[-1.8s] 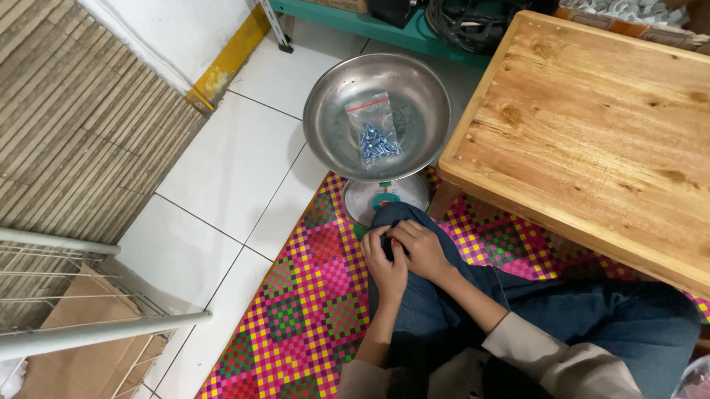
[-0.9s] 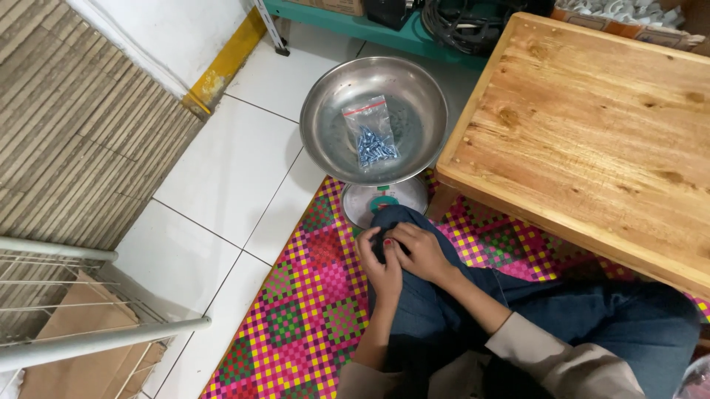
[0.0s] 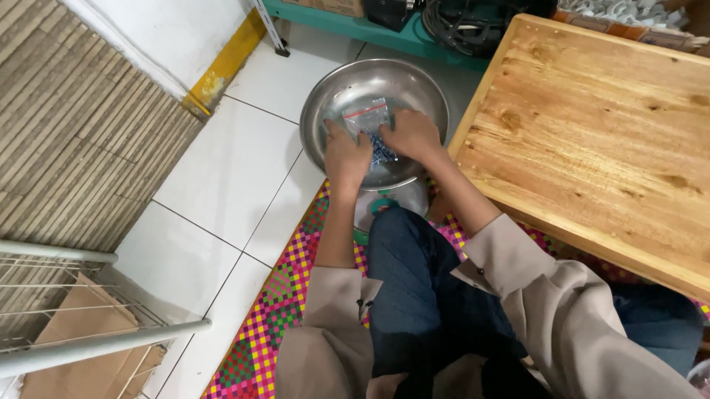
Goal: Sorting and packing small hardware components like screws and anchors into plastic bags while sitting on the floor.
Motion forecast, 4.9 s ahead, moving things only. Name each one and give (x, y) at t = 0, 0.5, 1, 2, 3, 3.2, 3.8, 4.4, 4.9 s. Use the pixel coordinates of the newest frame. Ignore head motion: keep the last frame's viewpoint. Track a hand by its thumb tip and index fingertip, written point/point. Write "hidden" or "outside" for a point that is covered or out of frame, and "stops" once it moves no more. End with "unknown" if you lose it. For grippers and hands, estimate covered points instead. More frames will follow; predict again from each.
zip bag of small blue screws: (372, 134) (370, 135) (368, 119) (443, 124) outside outside outside outside outside
left hand: (361, 136)/(328, 122) (359, 143)/(356, 151) (355, 128)/(355, 127) (426, 130)/(430, 120) outside outside outside outside outside
right hand: (377, 128)/(393, 127) (379, 137)/(389, 142) (385, 116)/(383, 116) (464, 123)/(454, 117) outside outside outside outside outside

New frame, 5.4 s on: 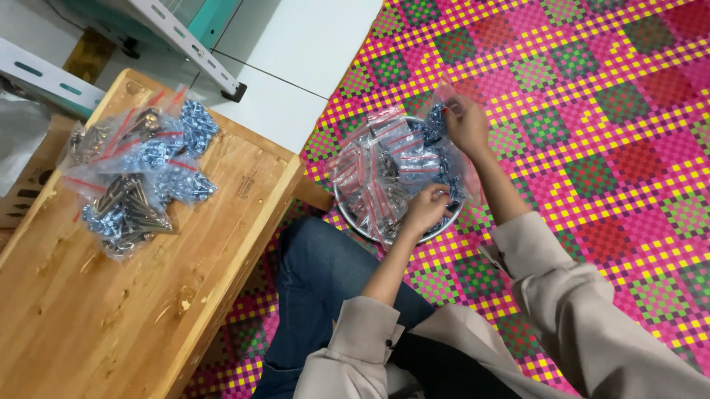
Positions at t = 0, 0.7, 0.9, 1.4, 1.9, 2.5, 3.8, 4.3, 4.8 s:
zip bag of small blue screws: (435, 177) (430, 178) (428, 178) (431, 182) (434, 197) (425, 191) (431, 216) stops
zip bag of long silver screws: (135, 205) (135, 205) (135, 205) (135, 205) (135, 205) (135, 205) (135, 205) (135, 205) (150, 206)
zip bag of dark blue screws: (437, 120) (426, 125) (425, 128) (427, 129) (426, 130) (431, 134) stops
left hand: (449, 200)/(449, 191) (442, 197)/(444, 189) (438, 194)/(442, 187) (436, 196)/(438, 189) (436, 204)/(438, 196) (428, 207)/(429, 196) (328, 331)/(330, 322) (326, 344)/(328, 332) (320, 350)/(321, 337)
right hand: (444, 110)/(446, 105) (421, 127)/(439, 116) (424, 133)/(438, 128) (423, 137)/(435, 133) (430, 136)/(434, 110) (424, 170)/(429, 145) (312, 257)/(303, 263) (200, 243)/(177, 231) (155, 224)/(136, 204)

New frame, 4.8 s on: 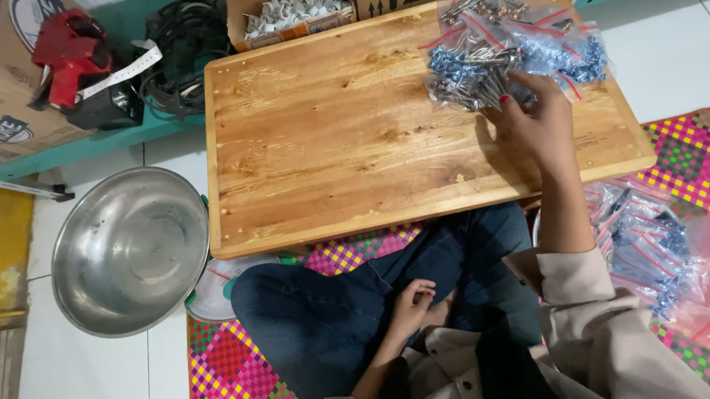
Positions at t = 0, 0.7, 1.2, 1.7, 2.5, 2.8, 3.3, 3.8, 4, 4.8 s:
zip bag of long silver screws: (496, 82) (529, 108) (443, 176) (428, 190) (383, 196) (326, 213) (218, 266) (165, 263) (151, 256) (163, 257)
left hand: (428, 295)/(435, 286) (435, 292)/(441, 287) (413, 205)/(415, 175) (409, 192)/(415, 168) (360, 206)/(365, 176) (309, 229)/(311, 199) (187, 293)/(197, 258) (132, 281)/(150, 265) (115, 267)/(139, 255) (107, 261)/(135, 251)
right hand: (510, 98)/(506, 72) (543, 119)/(542, 109) (458, 184)/(461, 173) (442, 191)/(440, 165) (414, 199)/(402, 180) (353, 219)/(335, 195) (239, 263)/(215, 246) (178, 251)/(149, 239) (161, 247)/(143, 236) (169, 249)/(163, 233)

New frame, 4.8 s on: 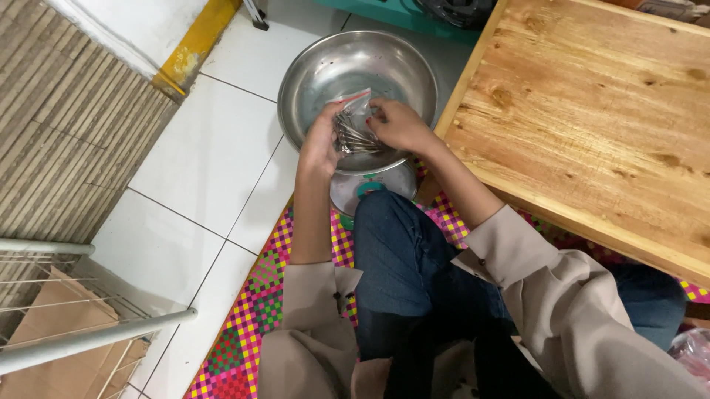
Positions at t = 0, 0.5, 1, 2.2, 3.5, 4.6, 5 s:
left hand: (346, 98)/(345, 106) (350, 94)/(322, 100) (358, 227)/(362, 211) (380, 260)/(369, 244) stops
right hand: (366, 123)/(363, 106) (377, 114)/(371, 90) (439, 154)/(421, 137) (417, 248)/(408, 245) stops

